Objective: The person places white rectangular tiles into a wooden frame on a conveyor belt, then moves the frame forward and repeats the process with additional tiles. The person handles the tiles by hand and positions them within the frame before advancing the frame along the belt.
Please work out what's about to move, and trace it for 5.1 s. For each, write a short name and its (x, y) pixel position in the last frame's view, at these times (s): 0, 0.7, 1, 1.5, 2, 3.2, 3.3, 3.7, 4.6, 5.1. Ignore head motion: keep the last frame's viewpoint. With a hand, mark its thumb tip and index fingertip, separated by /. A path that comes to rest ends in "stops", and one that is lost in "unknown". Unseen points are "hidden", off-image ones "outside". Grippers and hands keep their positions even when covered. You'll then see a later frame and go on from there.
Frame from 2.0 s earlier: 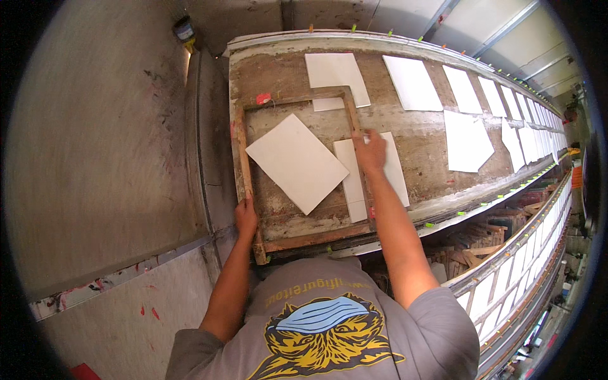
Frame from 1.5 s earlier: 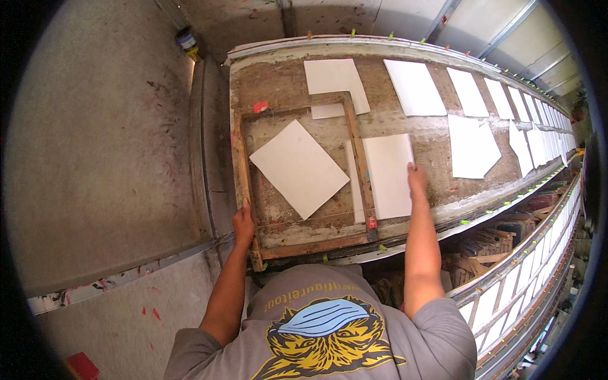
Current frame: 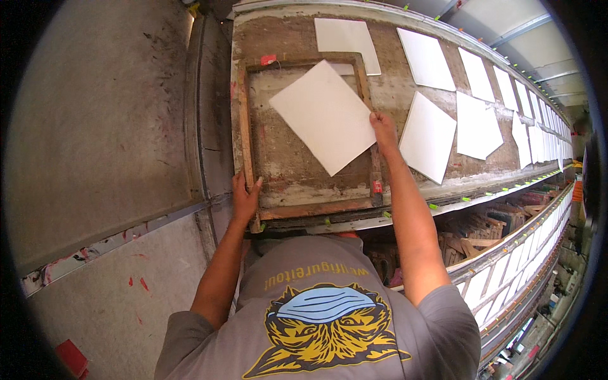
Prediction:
white rectangular tile: (325, 116) (322, 121) (323, 121) (326, 121) (316, 128) (303, 133) (303, 133) (304, 135) stops
right hand: (368, 114)/(367, 118) (364, 122)/(365, 123) (366, 124)/(366, 125) (363, 102)/(365, 96) (281, 101)/(272, 90) (323, 137)/(336, 119) (323, 138)/(336, 119) (322, 140)/(336, 120) (322, 142)/(337, 123) (321, 144)/(335, 126)

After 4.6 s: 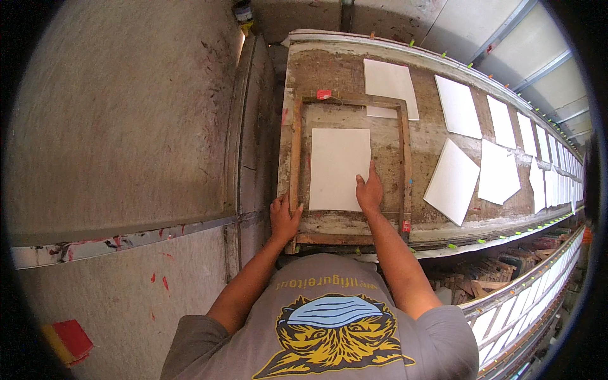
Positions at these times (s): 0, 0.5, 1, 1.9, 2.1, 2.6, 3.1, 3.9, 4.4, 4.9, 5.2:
left hand: (300, 208)/(287, 191) (300, 208)/(287, 191) (299, 208)/(287, 192) (299, 208)/(287, 192) (299, 208)/(286, 192) (333, 186)/(323, 167) (340, 177)/(335, 159) (340, 179)/(337, 161) (356, 193)/(329, 161) (352, 187)/(326, 160) (350, 182)/(325, 158)
right hand: (359, 177)/(374, 161) (357, 179)/(372, 164) (359, 178)/(375, 162) (359, 179)/(373, 163) (357, 180)/(373, 164) (355, 180)/(371, 164) (344, 174)/(352, 153) (347, 151)/(357, 132) (325, 149)/(322, 131) (337, 167)/(340, 145) (338, 168)/(343, 146)

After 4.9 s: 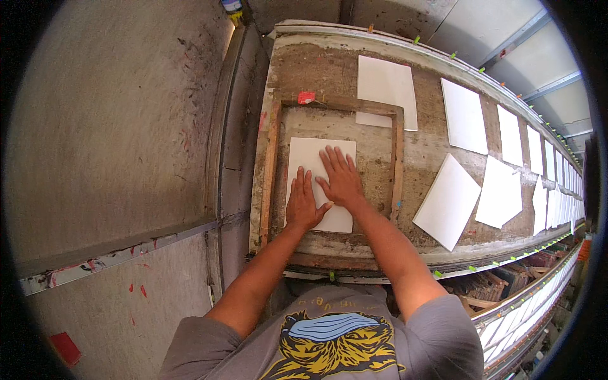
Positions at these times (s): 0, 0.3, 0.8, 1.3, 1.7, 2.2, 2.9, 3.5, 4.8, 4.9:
wooden frame: (333, 179) (333, 179) (333, 179) (334, 175) (344, 177) (386, 183) (391, 186) (400, 190) (423, 188) (424, 188)
white rectangular tile: (447, 201) (447, 201) (447, 201) (447, 201) (447, 201) (447, 201) (456, 199) (503, 207) stops
left hand: (334, 202)/(307, 170) (331, 197)/(306, 168) (297, 191)/(284, 173) (265, 195)/(263, 199) (267, 200)/(259, 199) (335, 204)/(316, 209) (343, 214)/(323, 214) (355, 215)/(338, 218) (388, 215)/(371, 216) (389, 215)/(372, 216)
right hand: (319, 179)/(323, 154) (320, 179)/(327, 155) (385, 203)/(403, 187) (386, 206)/(403, 191) (403, 204)/(416, 187) (435, 202)/(444, 188) (460, 209)/(459, 210) (455, 203)/(456, 196) (462, 208)/(468, 197) (462, 209)/(468, 198)

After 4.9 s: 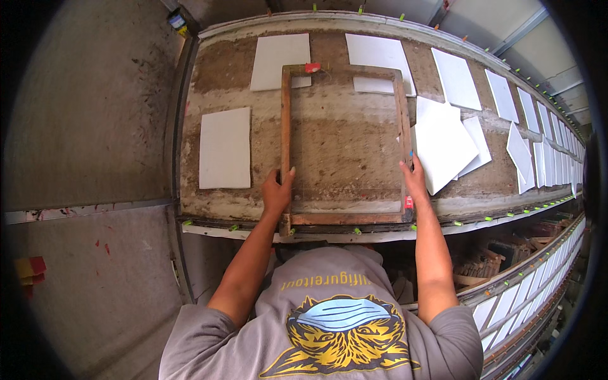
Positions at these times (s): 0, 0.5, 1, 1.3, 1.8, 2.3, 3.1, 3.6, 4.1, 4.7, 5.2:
white rectangular tile: (442, 146) (442, 146) (442, 146) (442, 146) (442, 146) (447, 145) (479, 123) (376, 109) (345, 132) (339, 142) (339, 145)
left hand: (293, 170)/(283, 175) (292, 171)/(281, 183) (292, 172)/(275, 156) stops
right hand: (401, 162)/(411, 151) (399, 163)/(411, 152) (400, 165)/(411, 157) (400, 164)/(410, 156) (400, 164)/(409, 157) (435, 168)/(454, 179) (480, 158)/(482, 157) (430, 123)/(426, 116) (383, 145)/(387, 131) (372, 150)/(380, 139) (370, 155)/(379, 144)

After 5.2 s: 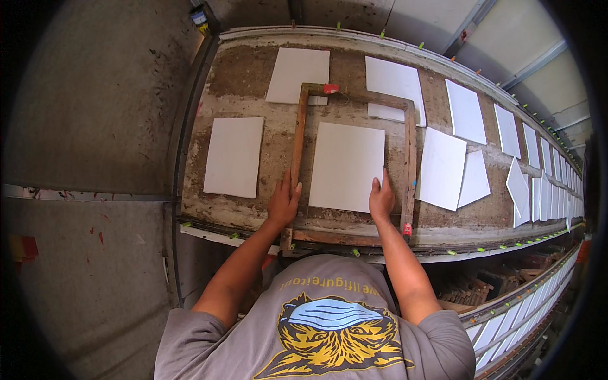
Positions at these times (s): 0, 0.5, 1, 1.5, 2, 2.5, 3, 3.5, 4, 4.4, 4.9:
left hand: (299, 186)/(286, 168) (300, 187)/(286, 168) (299, 187)/(286, 169) (299, 187)/(285, 169) (299, 187)/(286, 170) (300, 188)/(285, 170) (319, 185)/(304, 162) (345, 173)/(334, 150) (344, 169)/(334, 147) (343, 170)/(333, 148) (340, 179)/(331, 160)
right hand: (375, 180)/(385, 169) (375, 181)/(385, 169) (374, 182)/(384, 169) (374, 181)/(383, 169) (372, 181)/(383, 169) (372, 182)/(383, 170) (368, 184)/(382, 171) (352, 178)/(363, 158) (356, 166)/(366, 146) (357, 164)/(363, 144) (336, 157)/(333, 139)

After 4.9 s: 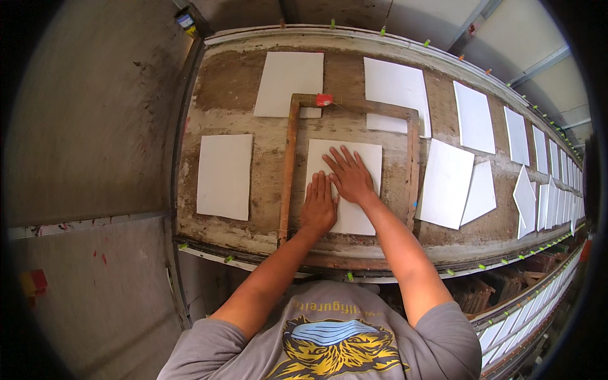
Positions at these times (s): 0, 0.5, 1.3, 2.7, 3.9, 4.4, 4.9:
wooden frame: (350, 180) (350, 180) (350, 180) (381, 177) (390, 181) (397, 180) (405, 184)
white rectangular tile: (447, 183) (447, 183) (447, 183) (447, 183) (439, 180) (469, 182) (497, 191)
left hand: (336, 197)/(326, 176) (334, 197)/(327, 183) (334, 193)/(327, 179) (315, 193)/(305, 186) (323, 198)/(319, 204) (350, 205)/(327, 191) (362, 211)/(339, 197)
right hand: (331, 173)/(328, 153) (324, 164)/(323, 142) (351, 211)/(358, 189) (435, 210)/(448, 200) (453, 199)/(452, 203) (459, 202)/(467, 211) (488, 210)/(487, 210)

